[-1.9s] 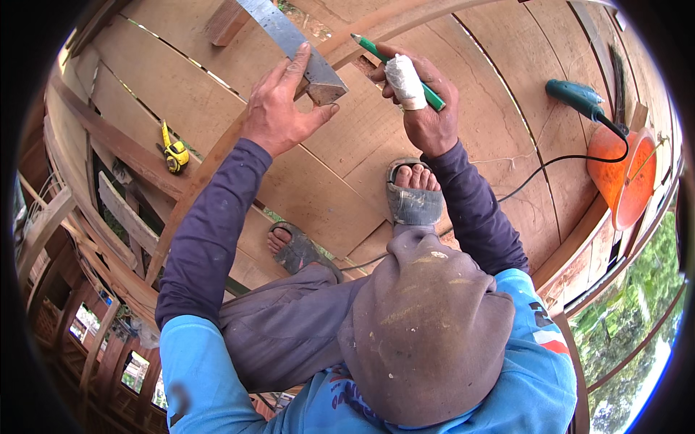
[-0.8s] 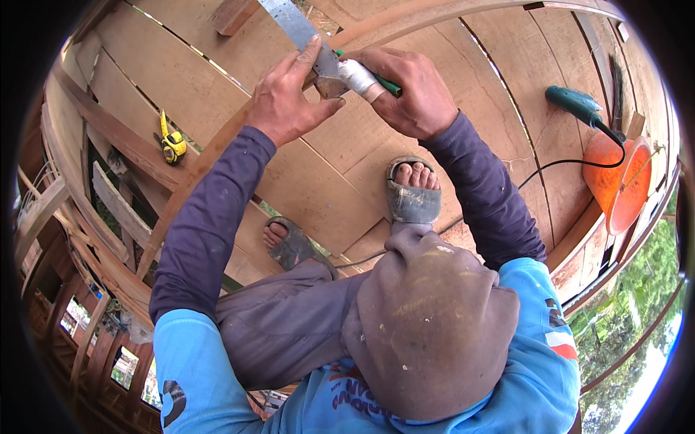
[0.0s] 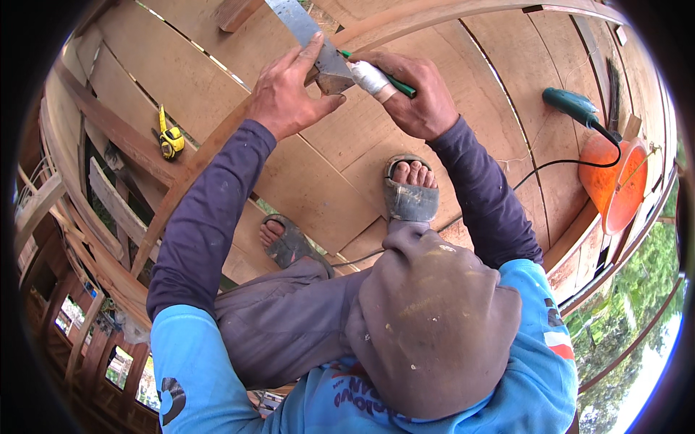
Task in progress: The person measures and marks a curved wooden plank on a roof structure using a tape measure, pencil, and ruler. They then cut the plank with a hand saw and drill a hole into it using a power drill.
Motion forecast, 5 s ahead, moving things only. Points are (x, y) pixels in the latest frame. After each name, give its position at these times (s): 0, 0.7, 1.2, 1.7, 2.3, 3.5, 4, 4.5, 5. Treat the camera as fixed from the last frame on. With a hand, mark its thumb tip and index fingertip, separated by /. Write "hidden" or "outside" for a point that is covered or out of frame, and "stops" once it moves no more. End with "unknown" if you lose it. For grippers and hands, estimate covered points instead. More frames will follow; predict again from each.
green carpenter pencil: (387, 77) (365, 93) (485, 177) (502, 185) (515, 171) (401, 134) (272, 56) hidden hidden
steel try square: (304, 33) (303, 22) (482, 79) (501, 109) stops
long notched wooden plank: (343, 40) (343, 40) (343, 40) (328, 55) (333, 52) (342, 76) (239, 91) (241, 93) (243, 97)
short dark wooden beam: (115, 130) (115, 130) (115, 130) (115, 130) (115, 130) (115, 130) (115, 130) (121, 150) (134, 141)
left hand: (337, 95)/(320, 34) (321, 91)/(309, 39) (349, 111)/(350, 49) (318, 86)/(293, 66) (317, 84)/(295, 65) (298, 117)/(297, 95) (212, 136)/(211, 108) (204, 147)/(211, 97) (210, 149)/(213, 104)
right hand: (366, 83)/(355, 60) (337, 94)/(335, 84) (459, 160)/(465, 148) (488, 167)/(492, 165) (500, 162)/(507, 159) (392, 165)/(392, 150) (285, 93)/(281, 72) (197, 218)/(186, 204) (213, 184)/(202, 176)

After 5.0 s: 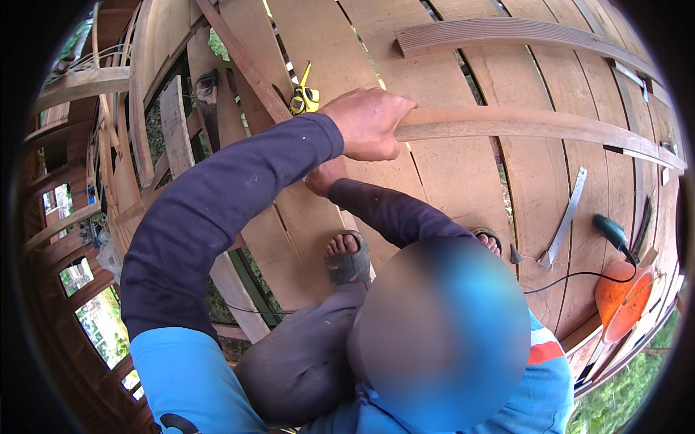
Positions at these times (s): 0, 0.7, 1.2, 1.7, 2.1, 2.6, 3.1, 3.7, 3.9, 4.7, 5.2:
green carpenter pencil: hidden (413, 107) (472, 142) (522, 181) (574, 259) (594, 263) stops
long notched wooden plank: (429, 123) (429, 128) (428, 136) (433, 118) (464, 115) (446, 113) (382, 129) stops
short dark wooden beam: (258, 81) (309, 48) (349, 52) stops
hand saw: (211, 114) (211, 114) (211, 114) (211, 114) (211, 114) (211, 114) (211, 114) (211, 114) (210, 115) (197, 82) (201, 51)
left hand: (386, 144)/(400, 109) (394, 146)/(399, 121) (382, 156)/(396, 124) (375, 137)/(389, 111) (383, 142)/(386, 109) (337, 121)/(330, 104) (328, 95)/(324, 82) (211, 117)/(207, 120) (222, 127)/(211, 130) (207, 99)/(205, 102) (190, 60)/(202, 59)
right hand: (310, 171)/(302, 157) (404, 153)/(414, 134) (460, 167)/(483, 146) (497, 198)/(508, 194) (556, 258)/(561, 256) (583, 249)/(584, 255) (582, 247)/(588, 253) (555, 135)/(553, 119) (491, 115)/(486, 99) (442, 179)/(448, 169) (526, 253)/(532, 251)

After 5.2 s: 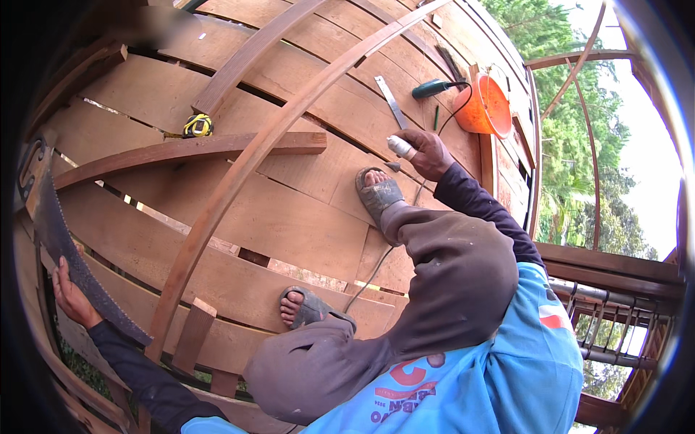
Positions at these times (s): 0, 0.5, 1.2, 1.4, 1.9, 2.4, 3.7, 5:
green carpenter pencil: (437, 117) (437, 117) (438, 115) (471, 102) hidden hidden hidden hidden
long notched wooden plank: (255, 152) (255, 152) (255, 152) (255, 152) (255, 152) (255, 152) (236, 145) (233, 147)
hand saw: (63, 244) (111, 210) (271, 114) (297, 115) (403, 153) (361, 189) (320, 176) (328, 190)
left hand: (61, 262)/(68, 255) (109, 256)/(119, 251) (244, 169)/(251, 178) (274, 153)/(278, 166) (387, 169)/(373, 174) (326, 171)/(317, 160) (236, 145)/(218, 161) (230, 149)/(213, 164)
right hand: (392, 144)/(393, 142) (453, 140)/(449, 142) (435, 125)/(436, 130) (474, 114)/(472, 118) (470, 132)/(460, 115) (440, 177)/(427, 186) (354, 227)/(363, 215) (358, 242)/(364, 229)

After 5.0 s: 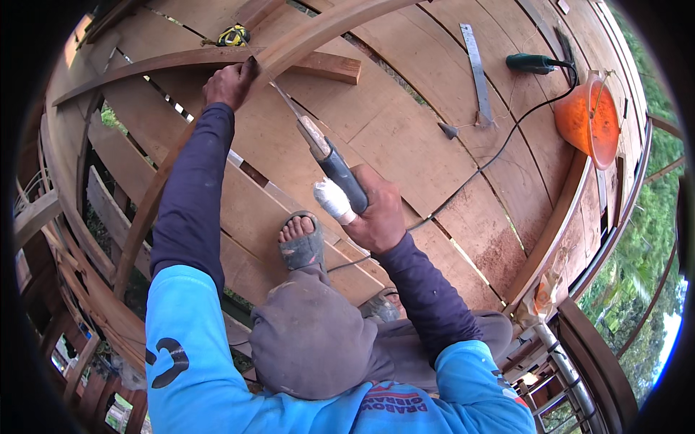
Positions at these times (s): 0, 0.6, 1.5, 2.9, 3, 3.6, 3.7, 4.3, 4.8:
long notched wooden plank: (277, 56) (284, 52) (297, 45) (314, 37) (317, 36) (304, 39) (283, 53) stops
hand saw: (299, 117) (290, 101) (293, 95) (296, 88) (289, 75) (277, 76) (279, 79) (320, 139) (316, 137)
left hand: (254, 57)/(245, 69) (259, 53)/(248, 65) (265, 51)/(255, 61) (265, 44)/(253, 64) (267, 43)/(255, 62) (264, 60)/(250, 65) (252, 85)/(236, 73) (245, 93)/(232, 85) (249, 94)/(233, 81)
right hand: (323, 194)/(346, 182) (312, 177)/(338, 169) (318, 160)/(346, 158) (329, 147)/(349, 147) (316, 128)/(341, 133) (305, 126)/(322, 119) (309, 122)/(322, 102) (352, 200)/(364, 161) (350, 194)/(359, 155)

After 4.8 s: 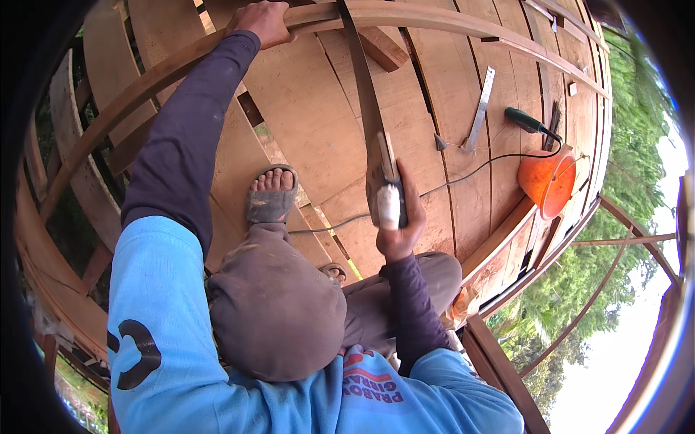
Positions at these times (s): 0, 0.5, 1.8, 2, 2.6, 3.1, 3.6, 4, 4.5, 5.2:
hand saw: (370, 111) (368, 92) (369, 125) (364, 29) (353, 38) (353, 65) (360, 87) (354, 34) (348, 44) (356, 77)
right hand: (384, 173)/(399, 144) (379, 160)/(397, 132) (378, 198)/(397, 171) (366, 85)/(385, 63) (359, 103)/(380, 79) (367, 137)/(387, 111) (369, 159)/(389, 129) (357, 96)/(377, 73) (360, 115)/(380, 91) (360, 153)/(380, 125)

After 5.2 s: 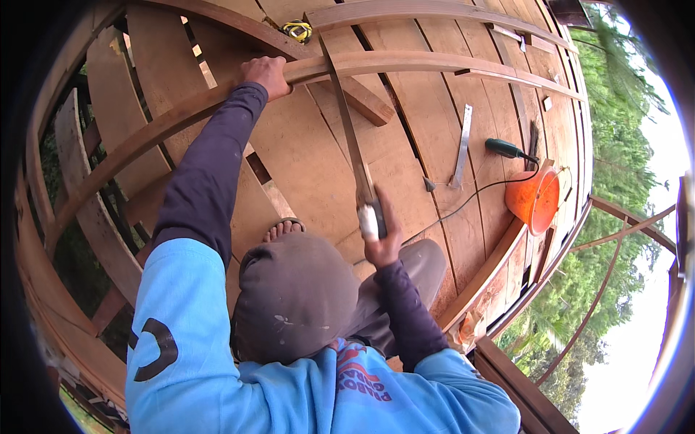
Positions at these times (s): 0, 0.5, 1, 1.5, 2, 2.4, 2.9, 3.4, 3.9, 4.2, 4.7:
hand saw: (351, 139) (348, 123) (349, 122) (345, 113) (343, 114) (355, 159) (355, 160) (354, 159) (354, 160) (335, 88) (336, 91)
right hand: (361, 205)/(375, 179) (360, 189)/(374, 165) (359, 185)/(374, 161) (356, 173)/(371, 148) (352, 176)/(368, 151) (366, 230)/(380, 203) (365, 232)/(380, 205) (364, 226)/(379, 199) (366, 229)/(381, 202) (345, 150)/(361, 126) (341, 147)/(357, 123)

